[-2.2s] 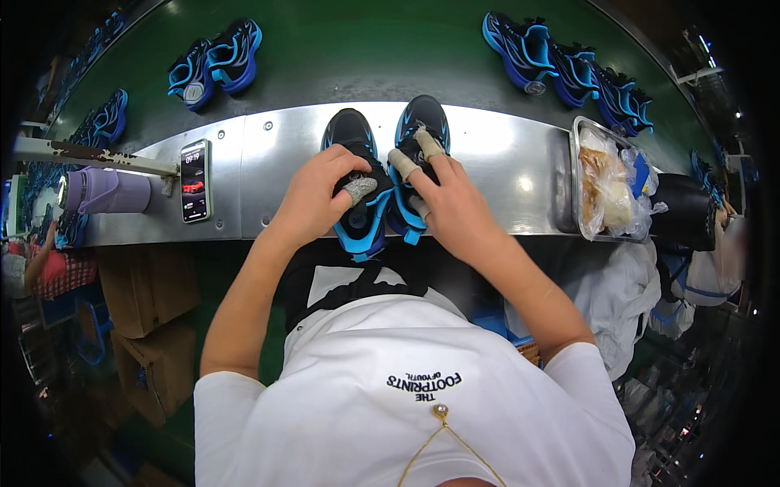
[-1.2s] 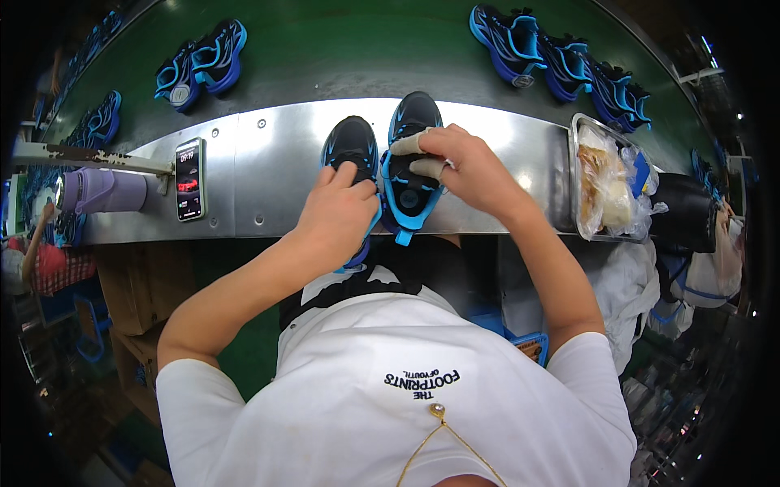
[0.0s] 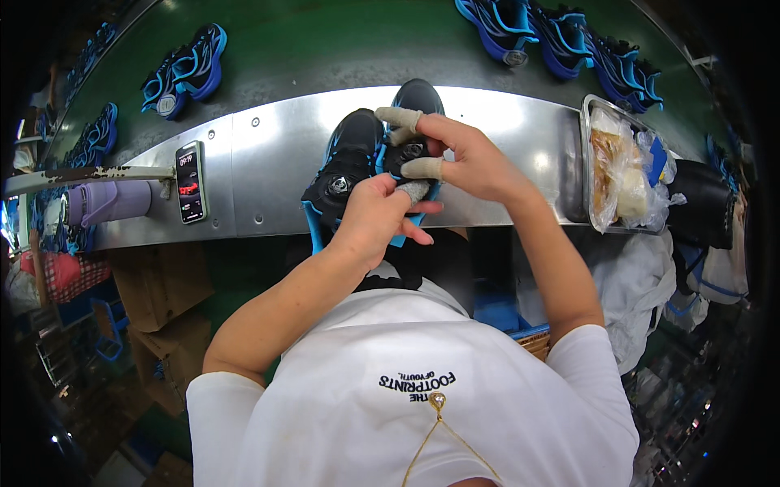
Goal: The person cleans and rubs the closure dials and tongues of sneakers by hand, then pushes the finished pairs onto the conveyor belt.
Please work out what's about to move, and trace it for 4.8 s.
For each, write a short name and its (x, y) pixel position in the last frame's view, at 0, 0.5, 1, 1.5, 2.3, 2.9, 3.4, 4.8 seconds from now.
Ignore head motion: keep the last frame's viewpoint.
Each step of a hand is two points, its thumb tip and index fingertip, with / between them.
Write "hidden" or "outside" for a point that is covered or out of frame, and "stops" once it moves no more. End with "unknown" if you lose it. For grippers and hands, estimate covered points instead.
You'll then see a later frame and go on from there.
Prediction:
left hand: (413, 190)/(425, 188) (415, 189)/(426, 184) (418, 185)/(429, 183) (419, 189)/(428, 185) (418, 188)/(428, 183) (419, 189)/(430, 187) (409, 156)/(390, 151) (341, 210)/(359, 193)
right hand: (415, 168)/(391, 138) (411, 170)/(392, 133) (414, 168)/(396, 138) (410, 179)/(391, 142) (417, 178)/(390, 149) (408, 165)/(402, 127) (395, 187)/(409, 123) (372, 133)/(366, 105)

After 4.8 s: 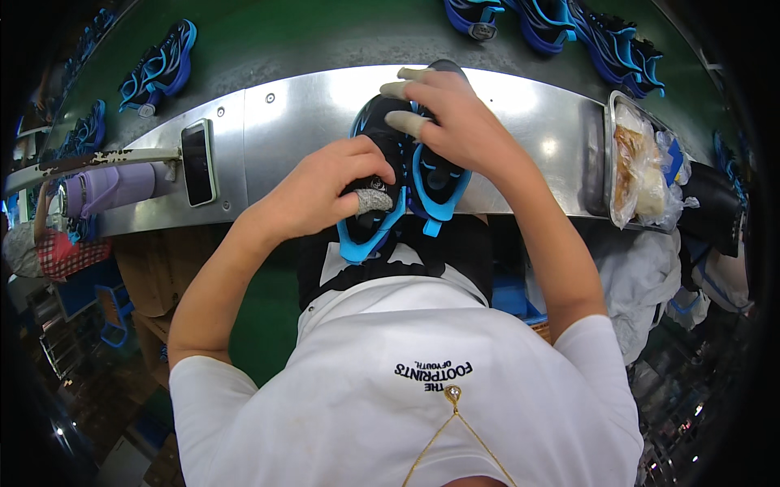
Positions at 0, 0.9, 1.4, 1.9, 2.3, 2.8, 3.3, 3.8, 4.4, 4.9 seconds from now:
black and blue sneaker: (375, 177) (364, 179) (333, 151) (318, 149) (314, 149) (321, 146) (323, 143) (318, 144) stops
left hand: (365, 195)/(385, 178) (342, 239)/(359, 226) (328, 191)/(342, 178) (340, 178)/(360, 172) (344, 184)/(361, 173) (353, 186)/(369, 174) (358, 180)/(369, 173) stops
right hand: (401, 114)/(394, 84) (389, 143)/(367, 130) (368, 156)/(328, 141) (351, 156)/(320, 135) (347, 166)/(302, 135) (344, 160)/(309, 129) (344, 168)/(310, 137) (344, 165)/(312, 146) (342, 166)/(314, 146) (329, 163)/(295, 141)

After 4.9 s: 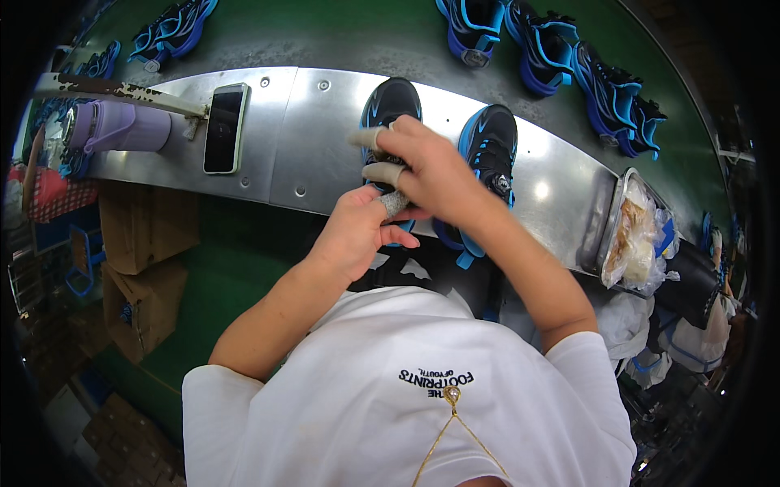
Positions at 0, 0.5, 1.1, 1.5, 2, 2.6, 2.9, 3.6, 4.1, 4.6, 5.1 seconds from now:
black and blue sneaker: (390, 155) (394, 158) (392, 162) (399, 166) (399, 160) (400, 161) (399, 163) (396, 168) (393, 166) (396, 157) (252, 46)
black and blue sneaker: (481, 180) (481, 180) (481, 180) (481, 180) (481, 180) (481, 180) (481, 180) (481, 180) (481, 180) (484, 177) (323, 40)
left hand: (399, 192)/(414, 189) (398, 194)/(413, 188) (391, 196)/(409, 191) (378, 159)/(365, 158) (383, 180)/(370, 163) (372, 175)/(378, 158) (365, 171)/(405, 154) (378, 186)/(401, 146) (383, 196)/(395, 151) (418, 260)/(456, 219) (327, 85)/(306, 70)
right hand: (382, 170)/(356, 139) (390, 171)/(377, 128) (401, 166)/(394, 130) (378, 191)/(412, 131) (382, 188)/(407, 129) (379, 193)/(410, 127) (371, 194)/(422, 134) (373, 196)/(422, 130) (377, 192)/(426, 127) (511, 175)/(508, 158) (521, 139)/(517, 123)

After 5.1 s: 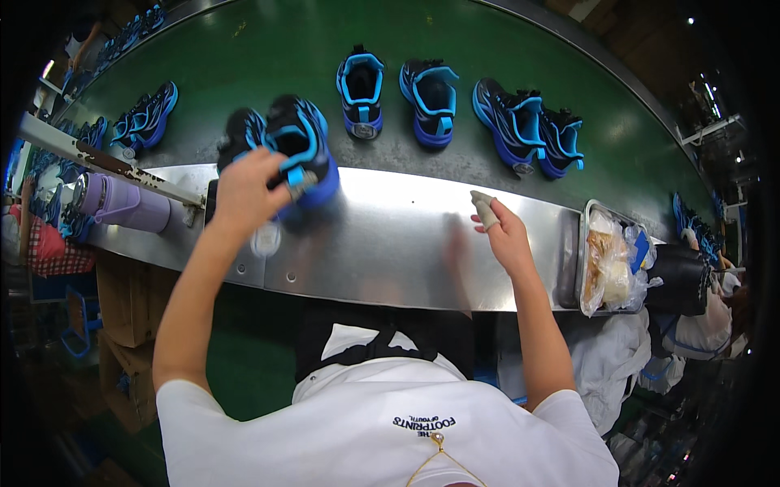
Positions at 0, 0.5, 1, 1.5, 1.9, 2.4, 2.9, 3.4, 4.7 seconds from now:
black and blue sneaker: (244, 152) (219, 110) stops
black and blue sneaker: (301, 149) (256, 119) stops
black and blue sneaker: (360, 91) (355, 81) (358, 228) (359, 247) (364, 242) (380, 244) (386, 255) (392, 250) (409, 256)
black and blue sneaker: (430, 102) (432, 99) (417, 250) (420, 258) (423, 262) (433, 268) (439, 272) (446, 281) (464, 280)
left hand: (308, 185)/(289, 172) (355, 112)/(359, 88) (372, 295)/(376, 276) (379, 231)/(382, 203) (385, 236)/(398, 213) (397, 259)/(407, 244) (409, 237)/(414, 222) (411, 241)/(424, 230) (430, 249)/(442, 218)
right hand: (479, 206)/(474, 193) (435, 134)/(445, 123) (442, 315)/(451, 300) (460, 249)/(433, 218) (436, 243)/(428, 221) (455, 295)/(435, 271) (423, 310)/(434, 255) (461, 289)/(447, 274) (475, 285)/(463, 258)

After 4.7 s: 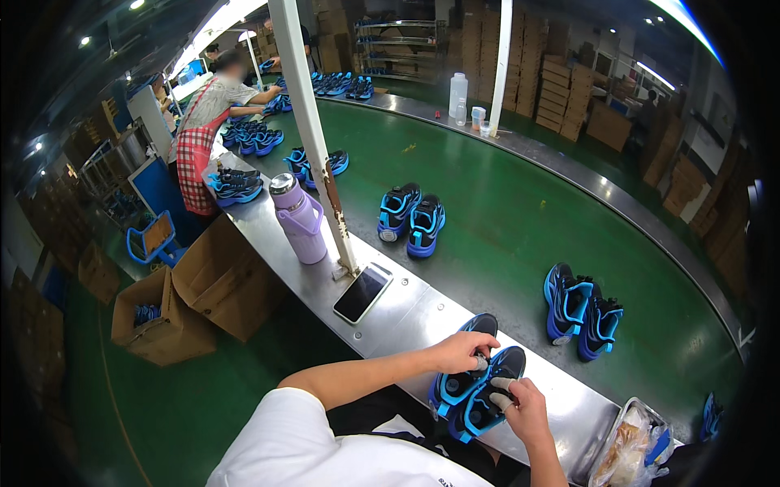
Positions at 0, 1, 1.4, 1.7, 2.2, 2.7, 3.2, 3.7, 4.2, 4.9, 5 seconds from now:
black and blue sneaker: (463, 363) (449, 337) (449, 337) (449, 337) (449, 337) (449, 337) (448, 343) (446, 345) stops
black and blue sneaker: (490, 393) (474, 369) stops
left hand: (478, 366)/(496, 349) (464, 392)/(468, 393) (461, 391)/(469, 390) (459, 391)/(468, 389) (458, 389)/(467, 389) (456, 368)/(454, 376) (441, 342)/(457, 332) (445, 346)/(461, 331) (447, 350)/(450, 331) (444, 348)/(457, 352) (451, 328)/(459, 335)
right hand: (496, 403)/(497, 379) (469, 382)/(471, 354) (468, 380)/(471, 355) (470, 380)/(472, 357) (466, 376)/(475, 356) (498, 364)/(507, 348) (474, 316)/(480, 305) (460, 311)/(465, 295) stops

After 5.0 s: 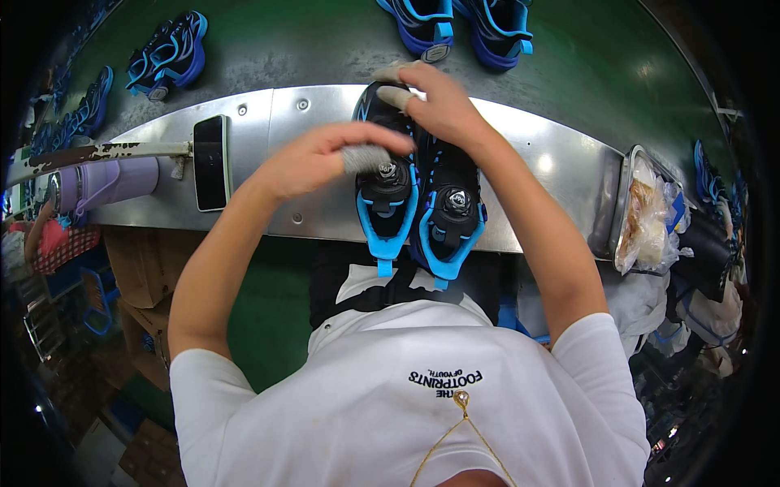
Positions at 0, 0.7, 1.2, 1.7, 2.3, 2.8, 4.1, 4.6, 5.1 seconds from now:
left hand: (378, 153)/(398, 151) (382, 183)/(373, 164) (376, 189)/(394, 161) (429, 249)/(439, 248) (448, 226)/(456, 221) (446, 226)/(452, 219) (452, 213)/(435, 192) (438, 211)/(452, 184) (435, 213)/(452, 190)
right hand: (385, 102)/(378, 75) (390, 199)/(381, 141) (391, 163)/(388, 115) (470, 176)/(449, 145) (453, 218)/(434, 185) (449, 214)/(439, 186) (436, 223)/(446, 164) (478, 204)/(476, 154) (469, 198)/(468, 151)

